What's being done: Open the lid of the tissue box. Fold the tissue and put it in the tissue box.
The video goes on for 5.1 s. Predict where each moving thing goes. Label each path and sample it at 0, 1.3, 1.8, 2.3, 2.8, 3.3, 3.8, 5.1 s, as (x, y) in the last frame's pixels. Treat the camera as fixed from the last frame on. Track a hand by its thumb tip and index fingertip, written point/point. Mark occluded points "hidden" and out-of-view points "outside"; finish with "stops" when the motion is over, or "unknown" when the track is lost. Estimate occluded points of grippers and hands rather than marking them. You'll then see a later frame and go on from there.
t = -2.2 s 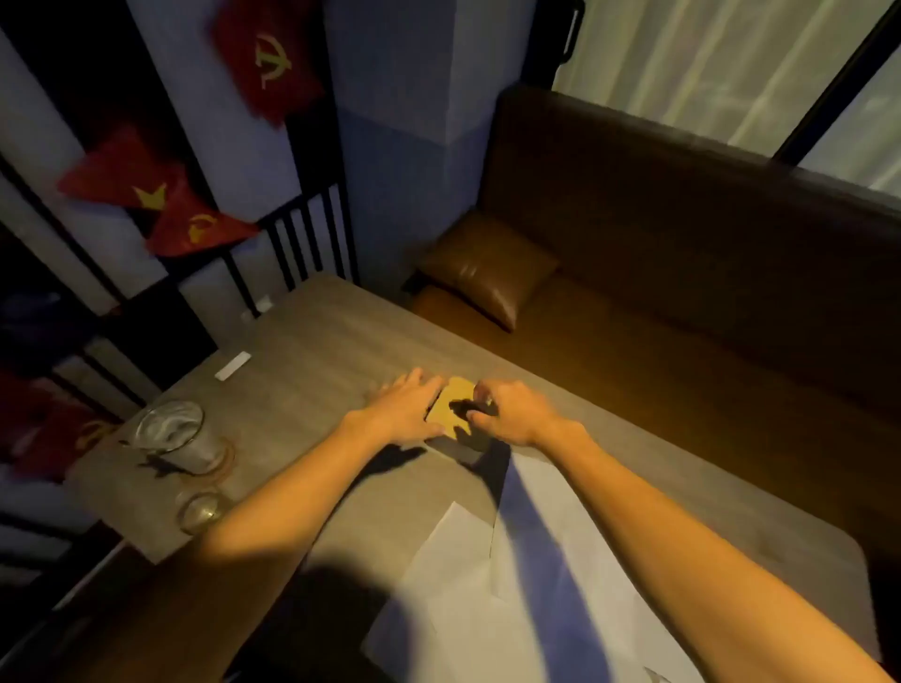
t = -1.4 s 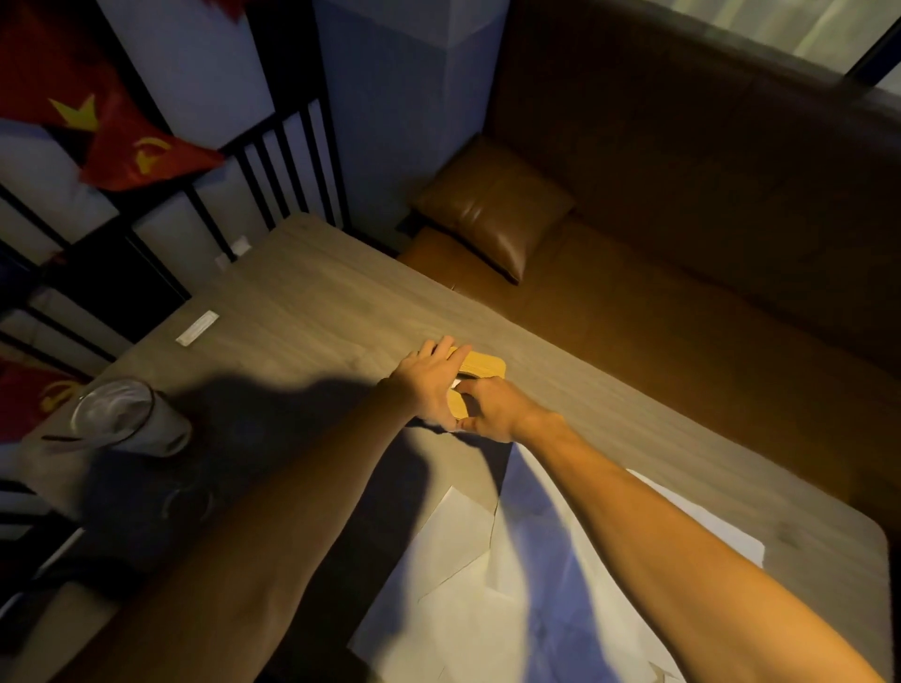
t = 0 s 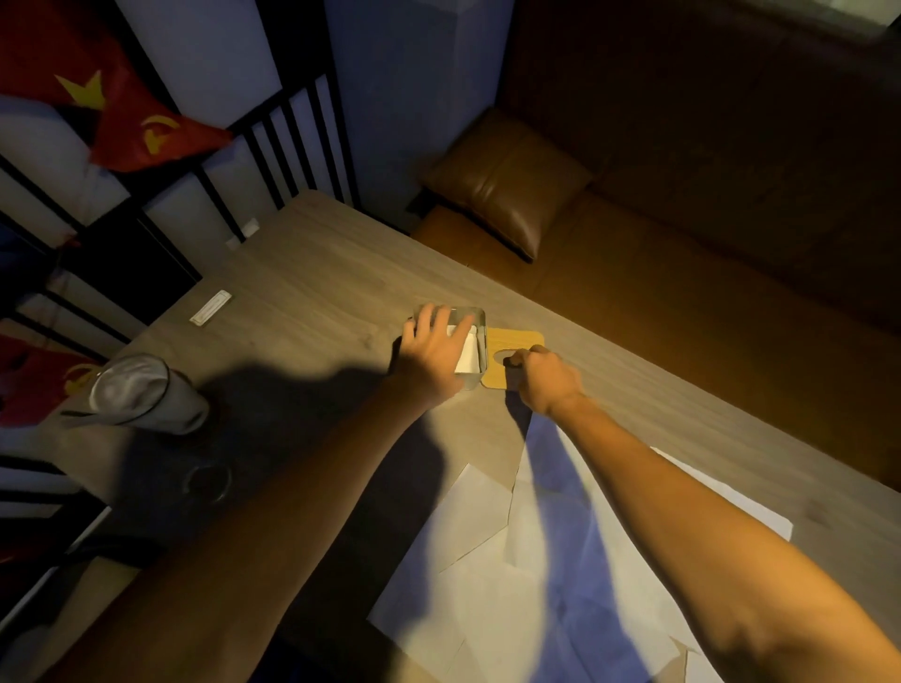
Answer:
white paper tissue: (448, 535) (448, 535) (439, 522) (443, 511) (436, 483) (425, 466) (421, 457) (397, 489)
white paper tissue: (504, 591) (504, 591) (532, 597) (547, 591) outside outside stops
white paper tissue: (577, 500) (577, 500) (609, 511) (650, 505) stops
left hand: (457, 384)/(459, 323) (535, 497)/(539, 467) (490, 560)/(502, 499) (469, 544)/(474, 479) (434, 517)/(437, 462) (381, 486)/(376, 439) (351, 466)/(345, 453) (315, 572)/(325, 584)
right hand: (522, 386)/(515, 365) (544, 514)/(552, 478) (529, 518)/(543, 477) (580, 504)/(593, 472) (493, 531)/(497, 486) (516, 498)/(510, 465) (431, 462)/(447, 426) (452, 552)/(444, 550)

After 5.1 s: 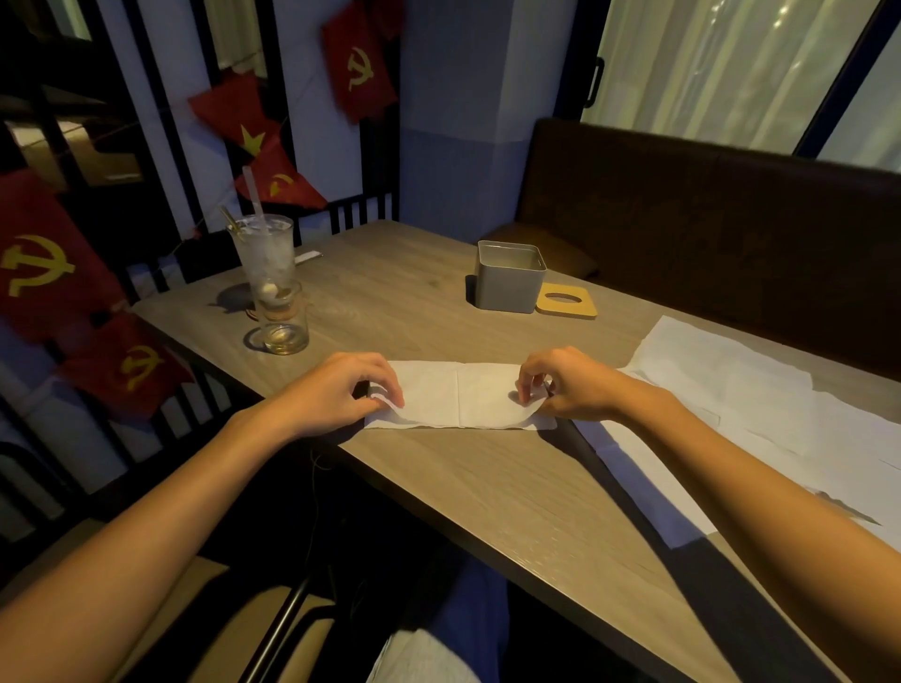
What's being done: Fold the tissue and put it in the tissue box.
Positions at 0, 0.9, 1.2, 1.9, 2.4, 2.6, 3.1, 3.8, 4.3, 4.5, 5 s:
left hand: (387, 406)/(400, 409) (447, 356)/(462, 350) (453, 392)/(451, 358) (446, 391)/(446, 358) (386, 400)/(378, 356) (423, 387)/(421, 349) (454, 401)/(450, 365) (404, 372)/(409, 353) (386, 356)/(392, 329) (430, 365)/(433, 333) (459, 398)/(467, 371)
right hand: (530, 408)/(522, 401) (503, 375)/(489, 368) (464, 395)/(469, 364) (458, 390)/(471, 356) (498, 384)/(515, 375) (510, 366)/(522, 354) (511, 357)/(521, 355) (463, 325)/(475, 300) (423, 333)/(433, 324) (454, 357)/(453, 351) (483, 380)/(473, 347)

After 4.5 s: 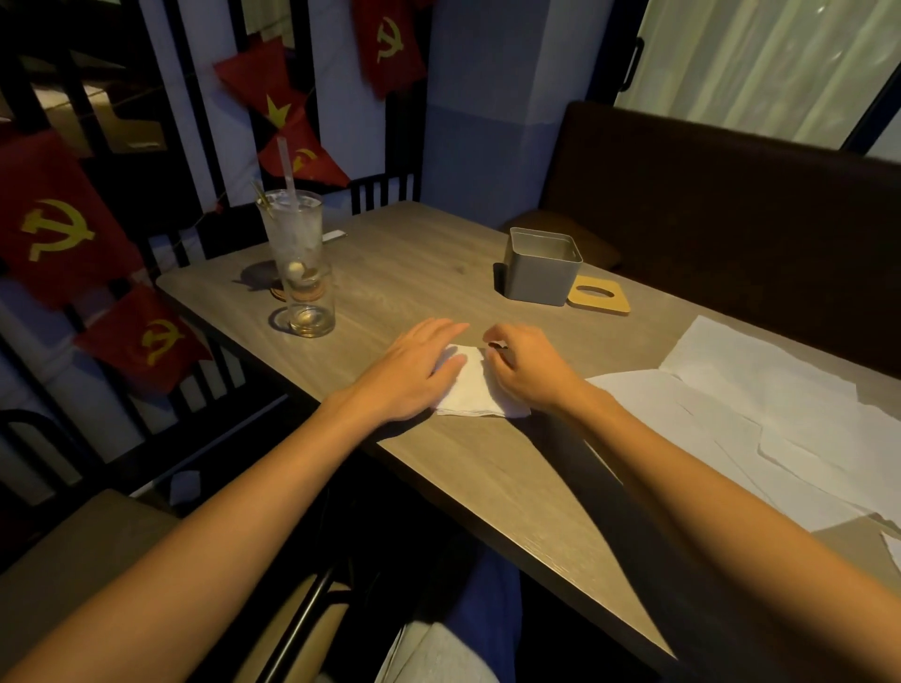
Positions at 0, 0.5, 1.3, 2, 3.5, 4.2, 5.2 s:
white paper tissue: (474, 383) (499, 386) (496, 384) (496, 382) (527, 323) (559, 290) (547, 246)
left hand: (463, 355)/(465, 322) (490, 391)/(498, 363) (490, 362)/(488, 326) (491, 389)/(479, 329) (516, 254)/(514, 248) (524, 254)/(518, 234) (523, 233)/(525, 225)
right hand: (486, 348)/(484, 341) (514, 374)/(505, 338) (507, 378)/(513, 339) (518, 377)/(534, 369) (577, 289)/(571, 293) (604, 276)/(592, 278) (575, 231)/(574, 233)

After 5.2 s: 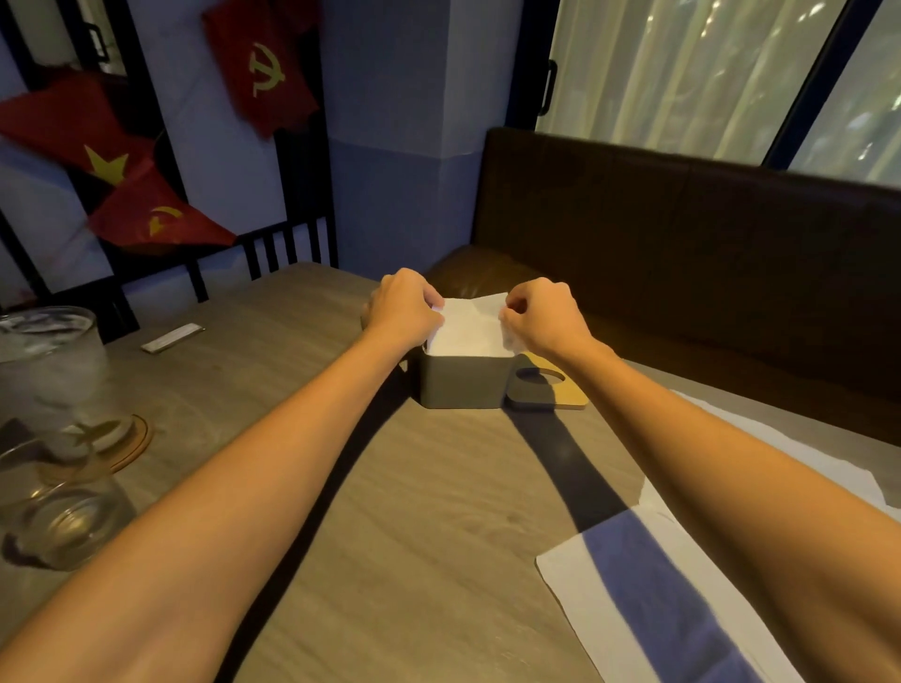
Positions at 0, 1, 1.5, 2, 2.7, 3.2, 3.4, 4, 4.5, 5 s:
white paper tissue: (469, 328) (461, 343) (463, 349) (464, 364) (460, 379) stops
white paper tissue: (676, 599) (676, 599) (676, 599) (676, 599) (676, 599) (676, 599) (695, 623) (528, 580) (474, 558) (472, 546)
left hand: (436, 312)/(439, 300) (430, 340)/(430, 316) (418, 348)/(415, 328) (414, 354)/(418, 327) (510, 369)/(501, 323) (710, 616)/(634, 555) outside/(652, 567) (479, 621)/(489, 523) (454, 553)/(450, 491) (362, 544)/(349, 477)
right hand: (504, 304)/(503, 305) (478, 346)/(482, 339) (500, 356)/(501, 352) (501, 365)/(505, 367) (498, 369)/(495, 322) (637, 558)/(601, 479) (639, 577)/(627, 507) (533, 612)/(530, 515) (453, 559)/(454, 485) (544, 551)/(556, 484)

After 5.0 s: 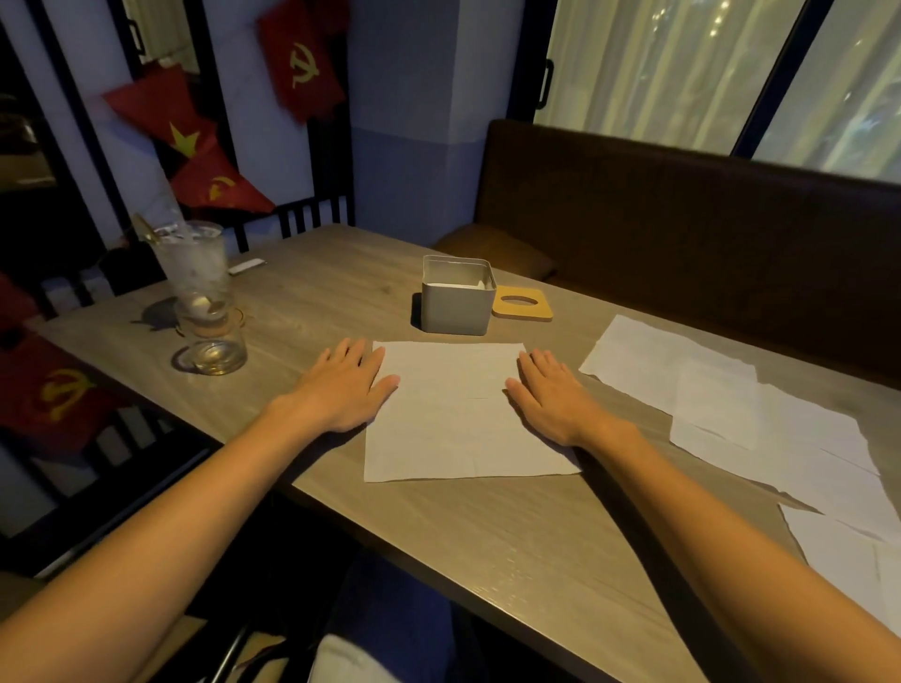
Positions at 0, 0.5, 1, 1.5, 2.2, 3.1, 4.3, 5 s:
white paper tissue: (465, 408) (457, 408) (467, 403) (464, 402) (462, 414) (465, 421) (456, 427) (463, 442)
left hand: (393, 373)/(382, 343) (427, 395)/(418, 360) (403, 339)/(389, 315) (413, 360)/(393, 350) (402, 397)/(410, 396) (374, 442)/(399, 443) (432, 397)/(448, 388) (440, 400)/(433, 367)
right hand: (509, 381)/(522, 353) (485, 391)/(492, 360) (496, 345)/(504, 322) (489, 349)/(498, 336) (524, 382)/(523, 383) (548, 457)/(545, 457) (474, 424)/(473, 396) (489, 404)/(490, 406)

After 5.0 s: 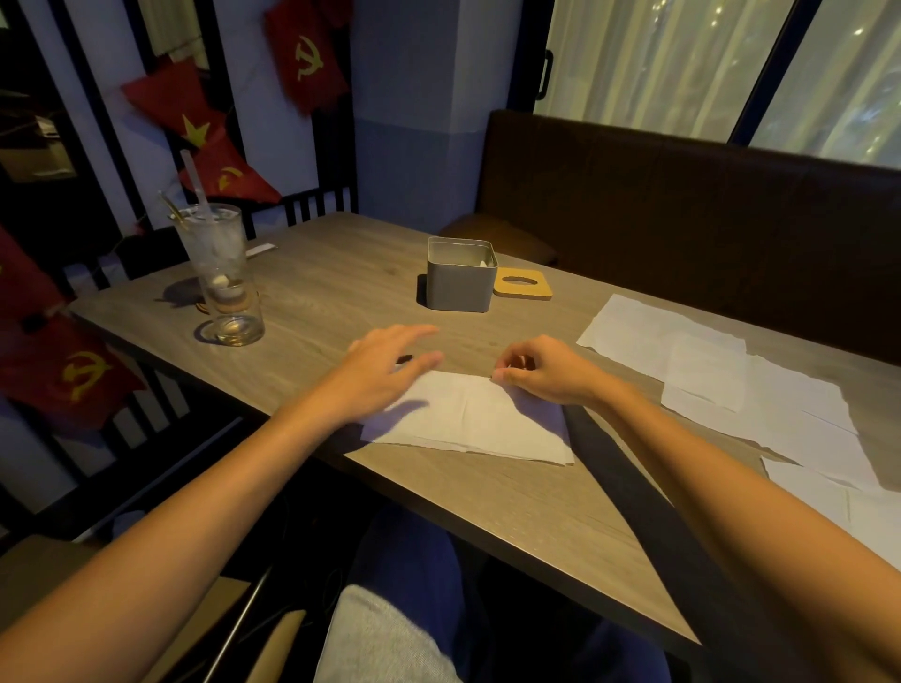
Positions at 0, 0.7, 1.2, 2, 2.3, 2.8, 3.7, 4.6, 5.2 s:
white paper tissue: (467, 415) (475, 410) (476, 406) (475, 411) (475, 422) (474, 413) (473, 414) (505, 403) (469, 405)
left hand: (447, 361)/(440, 335) (445, 375)/(444, 384) (448, 378)/(451, 370) (432, 371)/(436, 356) (480, 397)/(483, 372) (423, 412)/(408, 366) (434, 399)/(430, 354) (501, 410)/(508, 386) (405, 359)/(411, 335)
right hand: (492, 370)/(492, 373) (493, 366)/(483, 356) (498, 371)/(493, 371) (503, 377)/(501, 374) (473, 385)/(469, 362) (531, 407)/(553, 368) (526, 392)/(538, 370) (511, 328)/(509, 316) (457, 337)/(467, 348)

